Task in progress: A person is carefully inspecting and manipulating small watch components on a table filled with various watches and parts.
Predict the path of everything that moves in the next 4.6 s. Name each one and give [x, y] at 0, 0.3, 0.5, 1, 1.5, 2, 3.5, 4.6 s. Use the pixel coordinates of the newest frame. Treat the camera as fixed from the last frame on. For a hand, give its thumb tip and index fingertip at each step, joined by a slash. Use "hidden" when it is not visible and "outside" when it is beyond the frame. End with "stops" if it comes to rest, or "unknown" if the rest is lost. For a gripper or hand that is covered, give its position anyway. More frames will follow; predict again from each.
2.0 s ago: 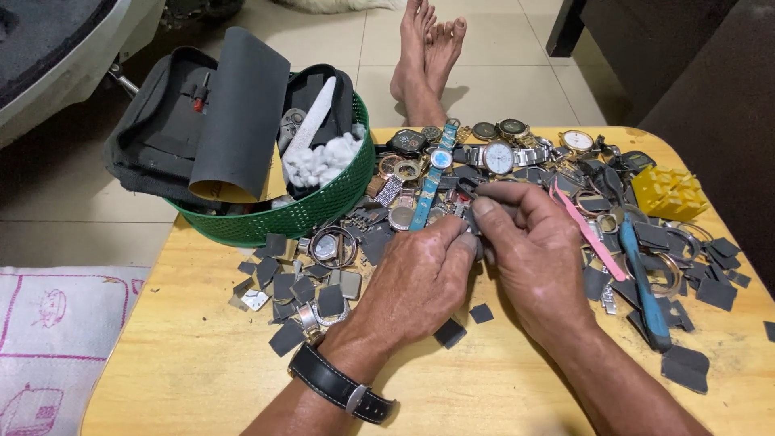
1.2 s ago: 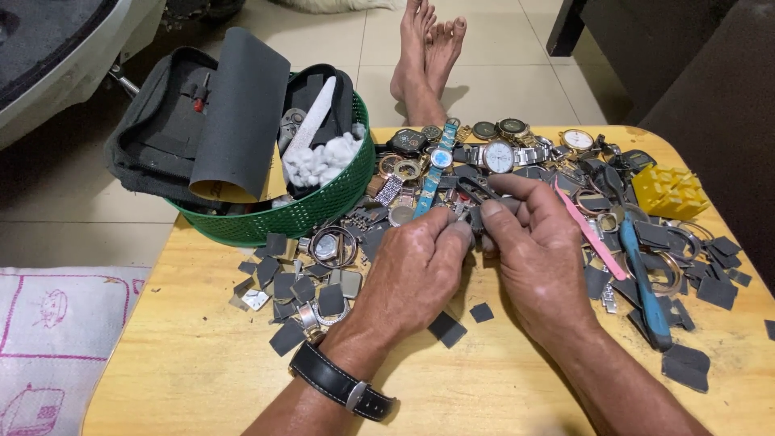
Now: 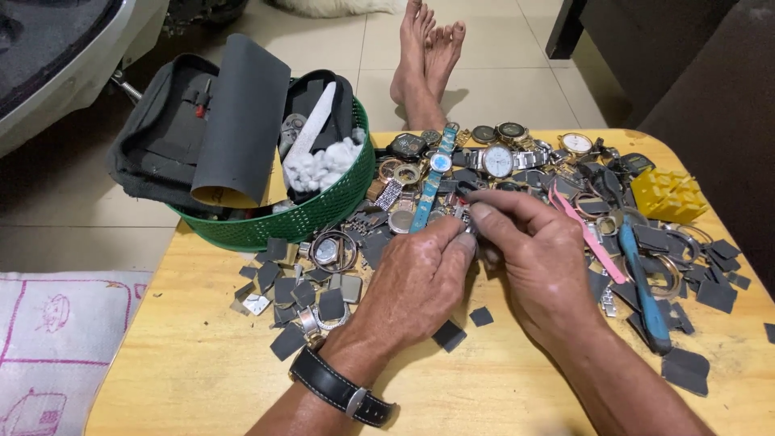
small folded gray sandpaper piece: [472, 217] [470, 220] [473, 216] [477, 208] [487, 210] [471, 220] [470, 225] [471, 233]
right hand: [476, 219]/[468, 200] [474, 221]/[466, 197] [477, 216]/[467, 197] [483, 212]/[477, 190] [496, 202]/[487, 180] [480, 212]/[480, 198] [479, 220]/[473, 207] [481, 224]/[475, 216]

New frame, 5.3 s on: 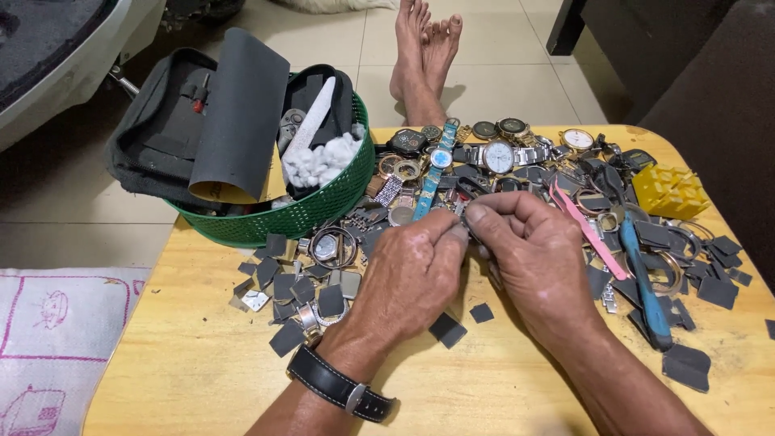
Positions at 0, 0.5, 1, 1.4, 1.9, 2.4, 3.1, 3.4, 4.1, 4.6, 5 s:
small folded gray sandpaper piece: [467, 224] [467, 222] [465, 219] [469, 211] [470, 208] [470, 208] [465, 220] [463, 221] [466, 221] [467, 220] [472, 211]
left hand: [453, 236]/[460, 257] [455, 229]/[461, 253] [449, 225]/[454, 254] [452, 219]/[451, 255] [459, 230]/[463, 243] [462, 235]/[465, 252] [451, 225]/[457, 247] [448, 223]/[454, 251] [449, 230]/[462, 254] [457, 238]/[463, 259] [457, 236]/[465, 251]
right hand: [475, 221]/[471, 208] [475, 221]/[474, 208] [470, 216]/[468, 203] [480, 209]/[478, 196] [477, 207]/[476, 194] [476, 211]/[474, 199] [471, 211]/[470, 200] [471, 211]/[468, 202] [474, 215]/[471, 199] [471, 219]/[468, 203] [479, 205]/[476, 199]

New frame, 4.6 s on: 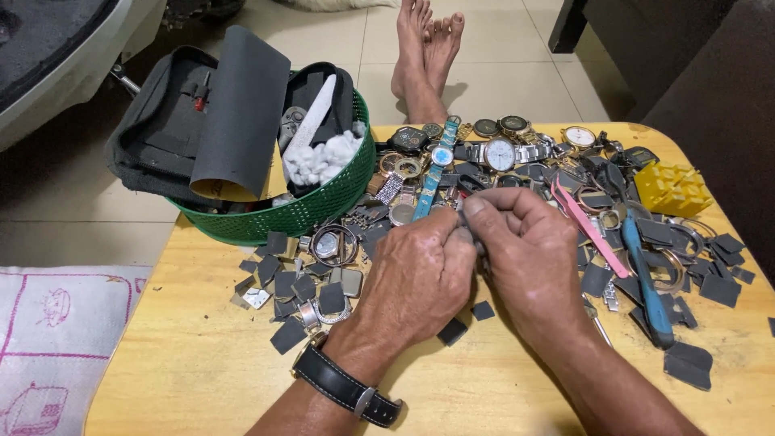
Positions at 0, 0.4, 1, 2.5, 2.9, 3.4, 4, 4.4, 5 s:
small folded gray sandpaper piece: [467, 219] [472, 210] [477, 211] [467, 216] [471, 204] [476, 219] [469, 210] stops
left hand: [457, 237]/[463, 258] [457, 235]/[465, 250] [456, 234]/[472, 245] [462, 230]/[467, 256] [463, 236]/[464, 269] [459, 231]/[468, 260] [464, 236]/[467, 270] [461, 234]/[465, 270] [458, 238]/[460, 272]
right hand: [471, 218]/[468, 202] [479, 204]/[476, 198] [482, 199]/[479, 195] [475, 210]/[477, 202] [478, 203]/[486, 191] [482, 204]/[484, 196] [475, 204]/[479, 189] [474, 206]/[474, 195] [473, 209]/[481, 191]

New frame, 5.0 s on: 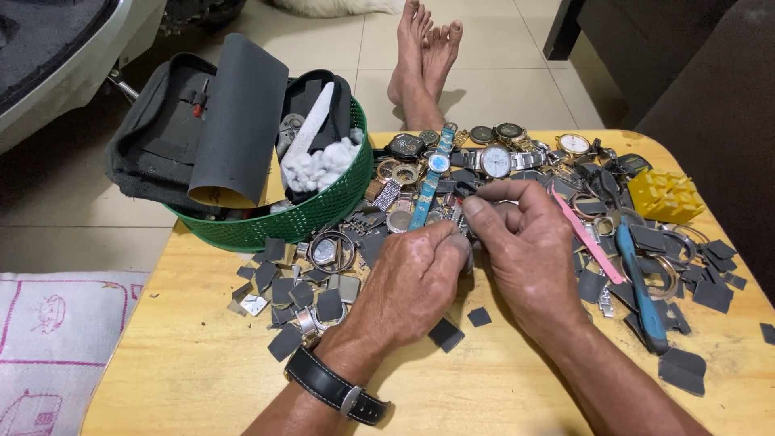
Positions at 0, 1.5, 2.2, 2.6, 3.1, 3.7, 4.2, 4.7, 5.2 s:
small folded gray sandpaper piece: [467, 218] [467, 216] [465, 213] [485, 204] [465, 227] [471, 216] stops
left hand: [456, 241]/[458, 275] [458, 242]/[461, 268] [444, 224]/[449, 263] [454, 225]/[455, 259] [453, 234]/[465, 260] [457, 238]/[461, 264] [455, 231]/[457, 266] [457, 233]/[464, 250] [459, 238]/[468, 253]
right hand: [471, 212]/[479, 195] [477, 209]/[483, 196] [471, 206]/[482, 191] [493, 193]/[498, 187] [477, 220]/[472, 198] [477, 213]/[482, 190] [472, 212]/[476, 191] [468, 217]/[466, 198] [473, 215]/[472, 194]

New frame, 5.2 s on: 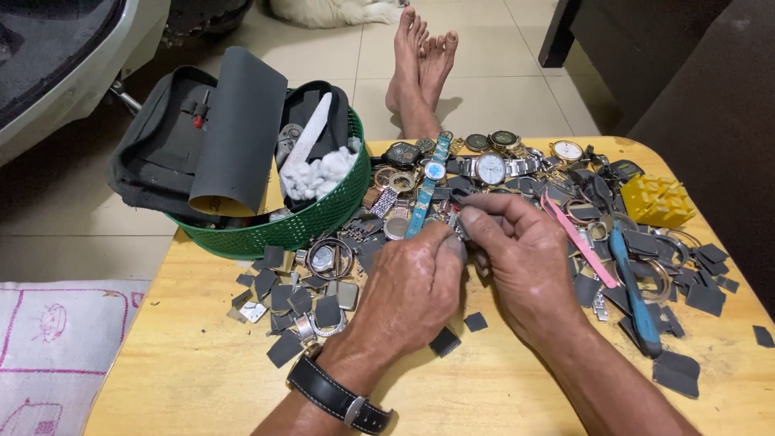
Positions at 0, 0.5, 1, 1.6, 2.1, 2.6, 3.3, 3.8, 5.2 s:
small silver watch case: [457, 226] [454, 228] [458, 236] [457, 244] [440, 236] [435, 227] [436, 226] [425, 224] [431, 230]
small folded gray sandpaper piece: [463, 224] [461, 225] [462, 228] [456, 229] [449, 226] [441, 228] [446, 227] [445, 230] [437, 234]
left hand: [454, 246]/[464, 260] [442, 232]/[455, 266] [448, 229]/[456, 240] [447, 238]/[450, 247] [427, 229]/[436, 233] [428, 229]/[433, 213] [428, 231]/[439, 219] [415, 227]/[424, 210] [419, 225]/[432, 216]
right hand: [468, 223]/[468, 202] [470, 222]/[470, 195] [472, 224]/[464, 203] [467, 226]/[469, 216] [459, 235]/[463, 219] [451, 232]/[449, 218] [456, 229]/[457, 203] [458, 234]/[458, 216] [447, 242]/[440, 220]

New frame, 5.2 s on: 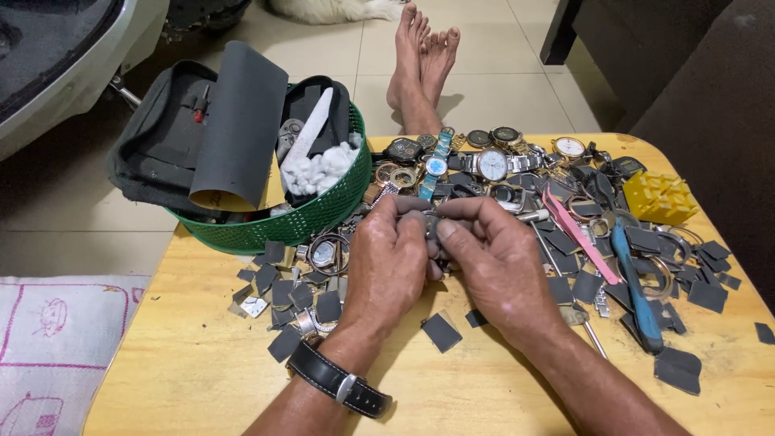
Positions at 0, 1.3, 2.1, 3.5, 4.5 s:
small silver watch case: [430, 225] [455, 222] [452, 221] [453, 223] [452, 217]
small folded gray sandpaper piece: [436, 229] [462, 217] stops
left hand: [417, 220]/[430, 211] [437, 233]/[458, 248] [438, 233]/[457, 244] [448, 238]/[459, 248] [447, 226]/[461, 245]
right hand: [445, 238]/[439, 216] [468, 203]/[473, 198] [469, 215]/[475, 204] [470, 213]/[483, 200] [467, 214]/[472, 197]

